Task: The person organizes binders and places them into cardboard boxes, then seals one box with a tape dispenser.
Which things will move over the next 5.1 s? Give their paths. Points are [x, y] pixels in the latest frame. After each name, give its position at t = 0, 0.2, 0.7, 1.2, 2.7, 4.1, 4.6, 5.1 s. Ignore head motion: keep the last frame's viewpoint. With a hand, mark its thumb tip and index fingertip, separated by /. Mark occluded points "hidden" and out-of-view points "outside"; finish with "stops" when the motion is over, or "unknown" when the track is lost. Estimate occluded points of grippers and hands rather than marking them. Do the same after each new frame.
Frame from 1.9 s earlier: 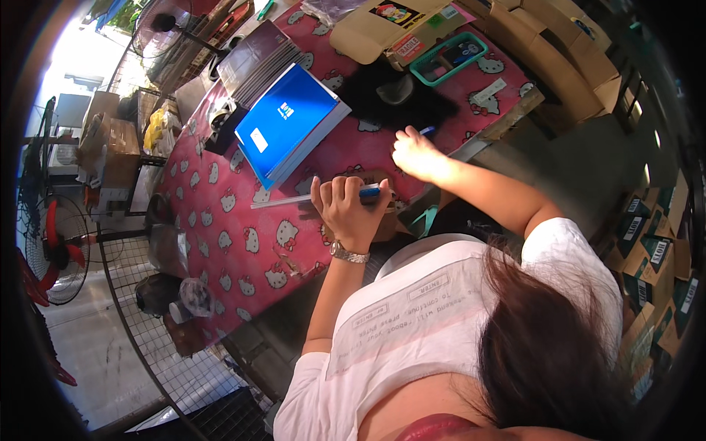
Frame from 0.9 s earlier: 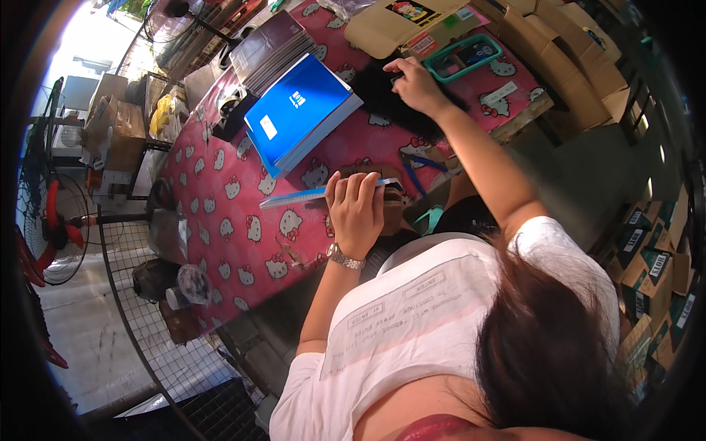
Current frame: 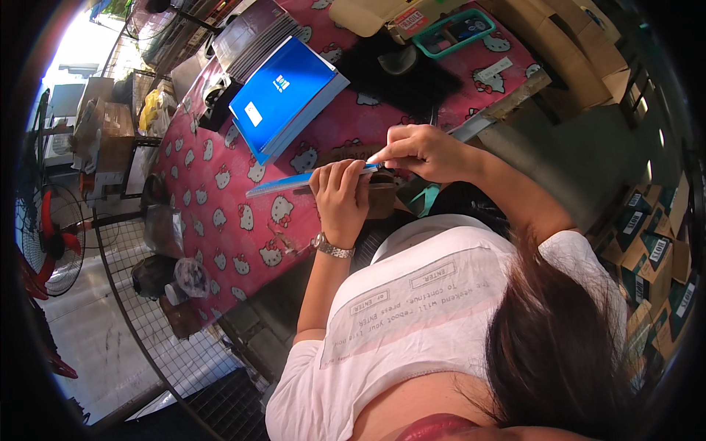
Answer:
gray-green rubber pad: [397, 62] [397, 62] [397, 62] [382, 65] [349, 154] [295, 182] [275, 179] [268, 174]
black spiral coil: [430, 140] [443, 138] [452, 134] [422, 153] [389, 166] [361, 171] [345, 172] [331, 171]
left hand: [365, 175]/[362, 163] [363, 171]/[362, 158] [373, 170]/[369, 157] [372, 178]/[361, 168] [353, 183]/[332, 167] [318, 184]/[296, 174] [280, 188]/[267, 177] [278, 186]/[268, 173]
right hand: [390, 168]/[378, 166] [390, 164]/[379, 161] [382, 153]/[373, 142] [383, 72]/[391, 55] [368, 172]/[348, 165] [313, 176]/[294, 179] [291, 180]/[280, 178] [282, 174]/[272, 171]

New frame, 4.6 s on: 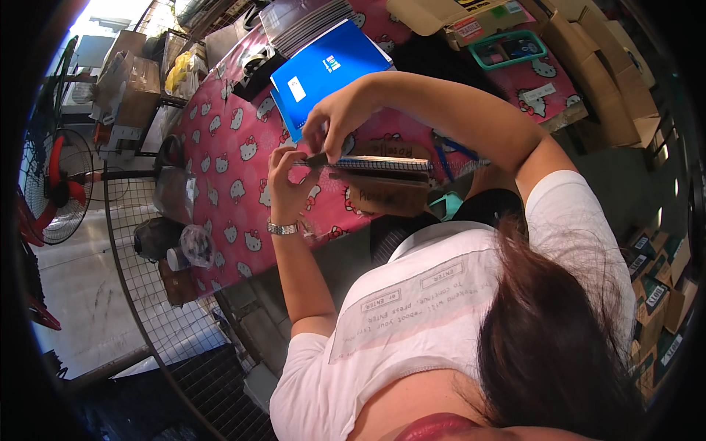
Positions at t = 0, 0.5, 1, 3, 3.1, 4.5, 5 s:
light blue notebook: [359, 164] [360, 163] [357, 162] [271, 171] [257, 196] [255, 216] [255, 216]
blue-handled pliers: [448, 151] [448, 151] [448, 151] [375, 153] [436, 149] [444, 158] [444, 158]
gray-green rubber pad: [318, 160] [308, 153] [354, 69] [445, 60] stops
black spiral coil: [386, 165] [372, 162] [362, 157] [268, 115] [274, 177] hidden hidden
left hand: [315, 170]/[304, 156] [312, 168]/[305, 153] [307, 163]/[299, 148] [237, 217]/[233, 214] [247, 242]/[245, 242] [337, 102]/[331, 94] [332, 96]/[328, 89]
right hand: [335, 163]/[320, 160] [324, 155]/[311, 151] [351, 85]/[351, 72] [380, 166]/[377, 129] [433, 144]/[430, 128] [391, 70]/[383, 65] [385, 65]/[381, 61]

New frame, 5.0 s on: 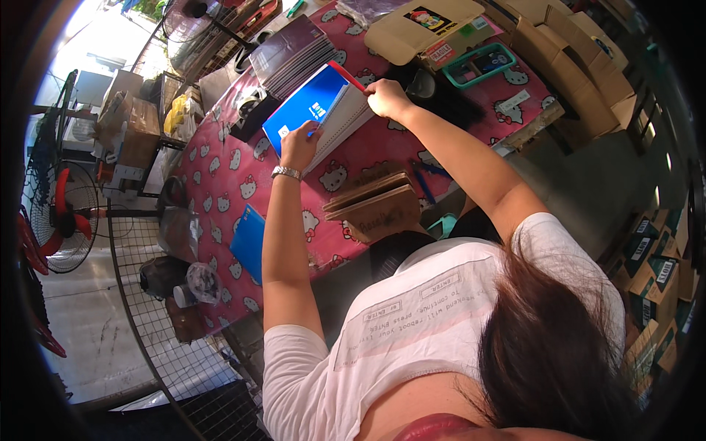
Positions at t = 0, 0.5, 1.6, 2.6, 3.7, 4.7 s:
dark blue notebook: [310, 110] [303, 110] [346, 168] [353, 186] stops
left hand: [322, 131]/[318, 125] [318, 130]/[314, 124] [334, 161]/[340, 154] [381, 182]/[373, 170] [407, 164]/[391, 164] [406, 163]/[389, 160]
right hand: [367, 97]/[364, 94] [352, 97]/[349, 86] [396, 164]/[399, 164] [397, 116]/[397, 114] [417, 156]/[410, 154] [420, 152]/[407, 154]

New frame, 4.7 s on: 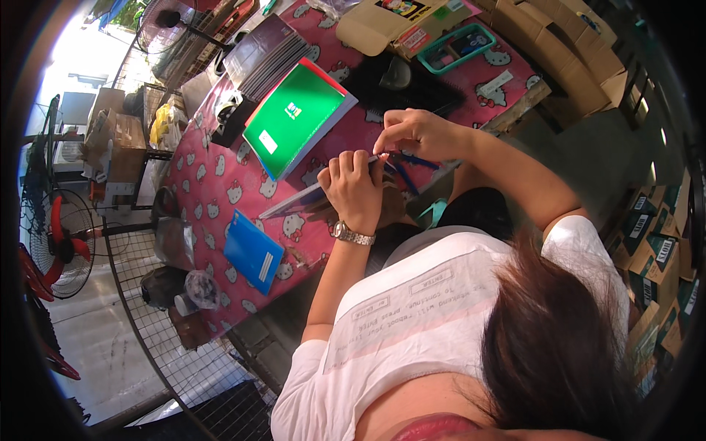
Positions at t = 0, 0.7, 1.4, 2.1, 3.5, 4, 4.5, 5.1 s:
dark blue notebook: [322, 191] [321, 199] [327, 196] [321, 201] [330, 197] [333, 198] [333, 193] [339, 197]
gray-green rubber pad: [395, 74] [395, 74] [388, 83] [367, 159] [336, 179] [317, 186] [318, 182] [290, 188]
black spiral coil: [430, 143] [420, 151] [416, 151] [410, 149] [391, 167] [406, 166] [385, 166] [369, 175]
left hand: [382, 158]/[365, 157] [375, 172]/[368, 164] [378, 174]/[375, 165] [374, 180]/[355, 178] [347, 197]/[329, 188] [332, 207]/[314, 202] [324, 204]/[305, 199] [299, 218]/[286, 210]
right hand: [395, 147]/[381, 150] [373, 122]/[372, 117] [392, 89]/[390, 66] [385, 161]/[371, 163] [353, 182]/[339, 187] [334, 192]/[319, 195] [326, 181]/[308, 188] [302, 189]/[287, 194]

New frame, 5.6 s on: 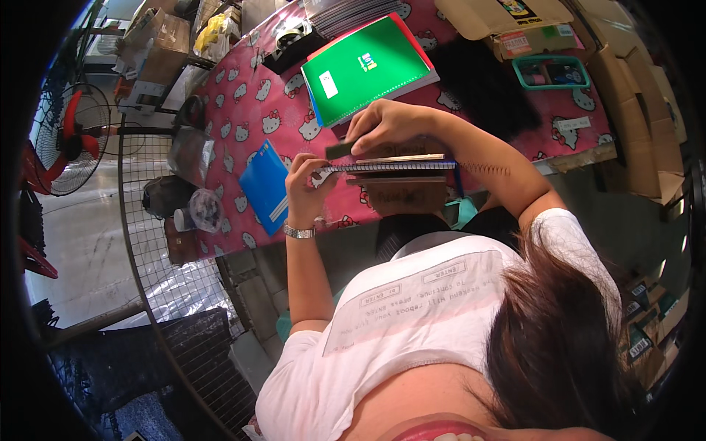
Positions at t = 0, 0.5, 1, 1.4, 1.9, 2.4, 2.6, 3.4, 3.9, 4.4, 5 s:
dark blue notebook: [386, 168] [384, 168] [379, 156] [383, 148] [394, 130] [394, 130] [387, 136] [275, 185] hidden hidden hidden
blue-handled pliers: [458, 180] [458, 180] [458, 180] [464, 176] [329, 221] [322, 204] [322, 231] [405, 65] [483, 69] hidden hidden
gray-green rubber pad: [340, 150] [341, 154] [480, 65] [477, 65] [477, 65] [477, 65] [477, 65] [477, 65] hidden hidden hidden
black spiral coil: [419, 165] [406, 167] [387, 151] [389, 137] [388, 113] [390, 113] [386, 122] hidden hidden hidden hidden
left hand: [334, 175]/[327, 162] [334, 174]/[324, 161] [316, 165]/[312, 155] [319, 156]/[316, 148] [320, 151]/[318, 142] [319, 155]/[317, 146] [307, 160]/[307, 152] [256, 118]/[249, 103] [584, 65]/[589, 56] [669, 115]/[669, 113] [670, 151]/[668, 146]
right hand: [361, 159]/[352, 154] [360, 155]/[351, 149] [471, 83]/[474, 69] [461, 177]/[469, 159] [356, 201]/[350, 167] [339, 185]/[335, 158] [318, 188]/[318, 183] [386, 71]/[377, 46] [660, 260]/[663, 256] [668, 294]/[668, 290] [685, 224]/[684, 222]

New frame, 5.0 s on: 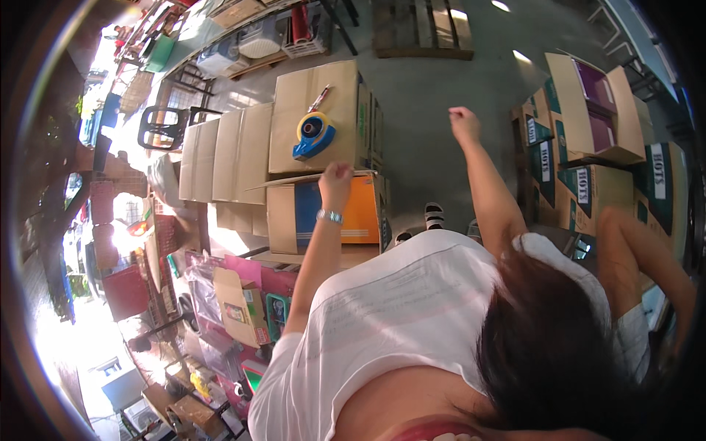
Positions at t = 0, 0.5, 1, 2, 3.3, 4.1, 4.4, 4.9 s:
blue and yellow tape dispenser: [314, 136] [309, 135] [315, 132] [355, 114] [426, 66] [437, 5] outside [629, 106]
red box cutter: [320, 98] [315, 103] [349, 104] [572, 368] [529, 275] [628, 112] [603, 147] [649, 108]
wrapped pack of purple notebooks: [598, 345] [598, 345] [598, 345] [594, 339] [519, 260] [622, 91] [604, 131] [624, 100]
left hand: [344, 169]/[341, 167] [300, 148]/[295, 143] [330, 147]/[317, 134] [373, 109]/[354, 88] [441, 64]/[435, 60] [447, 4]/[441, 2] [540, 4]/outside [624, 103]/[628, 105]
right hand: [448, 110]/[446, 107] [317, 117]/[312, 111] [352, 114]/[354, 111] [580, 355]/[563, 366] [515, 296]/[503, 292] [616, 106]/[612, 120] [594, 147]/[602, 167] [649, 125]/[645, 114]

